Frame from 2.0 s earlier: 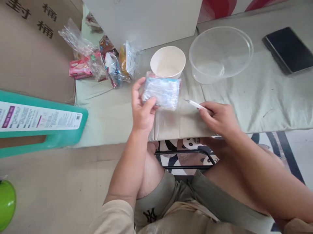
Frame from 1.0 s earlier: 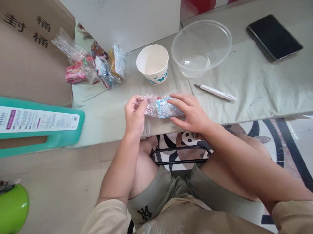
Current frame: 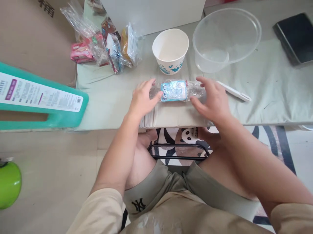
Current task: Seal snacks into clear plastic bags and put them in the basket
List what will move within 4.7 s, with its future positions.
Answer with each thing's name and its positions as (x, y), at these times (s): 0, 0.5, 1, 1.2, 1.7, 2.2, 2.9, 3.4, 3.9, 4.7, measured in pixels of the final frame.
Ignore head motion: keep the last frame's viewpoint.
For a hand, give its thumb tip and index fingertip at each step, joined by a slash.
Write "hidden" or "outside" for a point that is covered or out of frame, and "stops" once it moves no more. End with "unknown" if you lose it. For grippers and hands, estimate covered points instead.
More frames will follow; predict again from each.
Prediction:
blue and red snack packets: (174, 91) (174, 90) (176, 101) (177, 101) (176, 102) (189, 93) (254, 14) (222, 43) stops
clear plastic wrap: (176, 91) (173, 91) (174, 110) (175, 110) (171, 102) (169, 110) (175, 97) (166, 97) (186, 106) (181, 99)
left hand: (160, 94)/(157, 85) (155, 98)/(152, 102) (154, 100)/(148, 98) (161, 104)/(152, 103) (159, 105)/(152, 108) (155, 102)/(155, 102) (144, 84)/(150, 78) (141, 86)/(143, 86) (152, 100)/(146, 86) (143, 70)/(143, 77)
right hand: (194, 97)/(195, 82) (195, 98)/(193, 100) (185, 121)/(188, 126) (191, 115)/(193, 122) (197, 105)/(197, 89) (180, 102)/(185, 86) (249, 17)/outside (191, 93)/(198, 86) (233, 69)/(242, 68) (214, 90)/(215, 89)

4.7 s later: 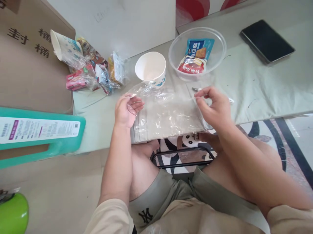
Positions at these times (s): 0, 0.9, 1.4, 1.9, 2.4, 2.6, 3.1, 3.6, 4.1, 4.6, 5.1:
clear plastic wrap: (169, 112) (170, 108) (171, 110) (173, 116) (167, 121) (166, 120) (167, 141) (171, 116) (169, 110) (175, 111) (169, 113)
left hand: (130, 91)/(132, 97) (133, 92)/(133, 93) (139, 110)/(135, 112) (130, 93)/(136, 105) (134, 105)/(136, 107) (138, 105)/(136, 102) (153, 125)/(155, 110) (142, 98)/(146, 98) (162, 106)/(149, 98) (161, 103)/(167, 109) (158, 100)/(153, 106)
right hand: (197, 99)/(198, 99) (198, 95)/(198, 93) (211, 96)/(211, 101) (208, 102)/(204, 111) (204, 115)/(199, 124) (196, 110)/(204, 122) (171, 125)/(167, 116) (188, 100)/(186, 106) (188, 100)/(189, 107) (186, 104)/(186, 110) (182, 108)/(185, 111)

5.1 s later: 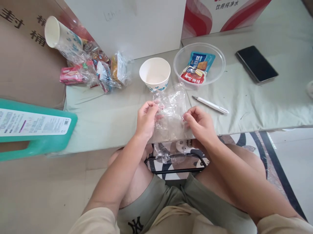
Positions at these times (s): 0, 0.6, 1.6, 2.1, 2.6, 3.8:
clear plastic wrap: (170, 118) (175, 121) (192, 123) (187, 119) (180, 115) (172, 121)
left hand: (160, 104)/(155, 110) (163, 107)/(156, 111) (186, 127)/(187, 112) (177, 113)/(170, 103) (172, 112)/(161, 99) (168, 105)/(170, 107)
right hand: (183, 114)/(185, 117) (192, 112)/(193, 96) (200, 114)/(197, 101) (202, 111)/(203, 98) (190, 114)/(200, 94) (188, 111)/(182, 113)

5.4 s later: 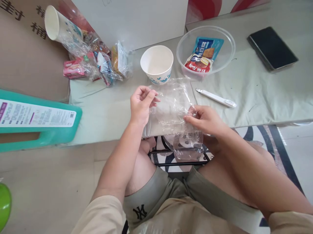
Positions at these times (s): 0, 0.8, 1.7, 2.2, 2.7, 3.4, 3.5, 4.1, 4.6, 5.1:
clear plastic wrap: (174, 114) (176, 110) (177, 120) (174, 111) (170, 103) (176, 106) (176, 105) (178, 107) (178, 97) (182, 107)
left hand: (158, 89)/(149, 93) (169, 108)/(169, 104) (166, 108)/(167, 109) (161, 98)/(159, 100) (159, 100)/(150, 92) (167, 108)/(169, 104) (166, 107)/(169, 101) (165, 103)/(161, 102) (161, 98)/(153, 91) (182, 103)/(184, 99)
right hand: (183, 118)/(191, 121) (188, 108)/(184, 102) (189, 103)/(191, 105) (198, 101)/(197, 102) (188, 107)/(191, 91) (185, 105)/(187, 106) (187, 104)/(187, 103) (193, 104)/(193, 108) (188, 104)/(195, 105) (184, 108)/(185, 107)

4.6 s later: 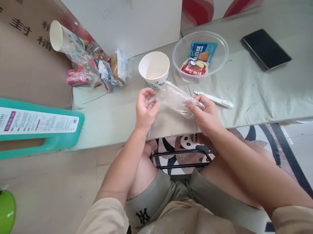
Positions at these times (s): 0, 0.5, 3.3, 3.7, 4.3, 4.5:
clear plastic wrap: (175, 99) (180, 109) hidden hidden hidden hidden
light blue snack packets: (106, 75) (106, 75) (103, 68) (96, 77) (155, 109) (159, 105)
clear plastic wrap: (107, 76) (107, 76) (104, 70) (97, 78) (157, 111) (160, 106)
left hand: (159, 101)/(152, 95) (179, 105)/(181, 101) (108, 75)/(100, 60) (110, 84)/(97, 76) (154, 110)/(153, 103) (160, 111)/(154, 97)
right hand: (186, 106)/(193, 107) (181, 110)/(183, 109) (161, 90)/(159, 89) (148, 98)/(149, 99) (160, 108)/(163, 97) (180, 101)/(180, 93)

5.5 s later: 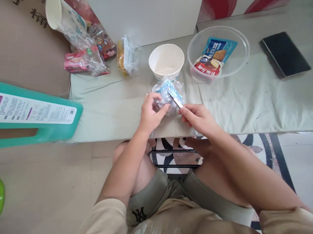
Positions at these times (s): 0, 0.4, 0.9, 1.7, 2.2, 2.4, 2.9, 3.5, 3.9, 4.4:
white utility knife: (178, 103) (202, 97) (210, 89) (219, 95) stops
light blue snack packets: (167, 95) (167, 103) (168, 104) (165, 104) (165, 106) (165, 108) (165, 109) (163, 114) (170, 117) (187, 110)
clear plastic wrap: (168, 96) (167, 103) (166, 104) (172, 103) (171, 106) (169, 108) (159, 103) (155, 112) (159, 115) (165, 109)
left hand: (171, 104)/(160, 102) (169, 108)/(155, 95) (150, 101)/(148, 103) (140, 103)/(140, 100) (144, 97)/(145, 99) (135, 89)/(135, 92) (148, 114)/(147, 108) (145, 109)/(134, 96) (146, 106)/(143, 108) (154, 102)/(151, 106)
right hand: (178, 109)/(179, 118) (200, 101)/(200, 107) (204, 97)/(205, 87) (202, 103)/(202, 103) (198, 97)/(195, 97) (214, 85)/(209, 82) (182, 113)/(177, 107) (164, 122)/(159, 101) (168, 123)/(166, 108) (180, 118)/(187, 104)

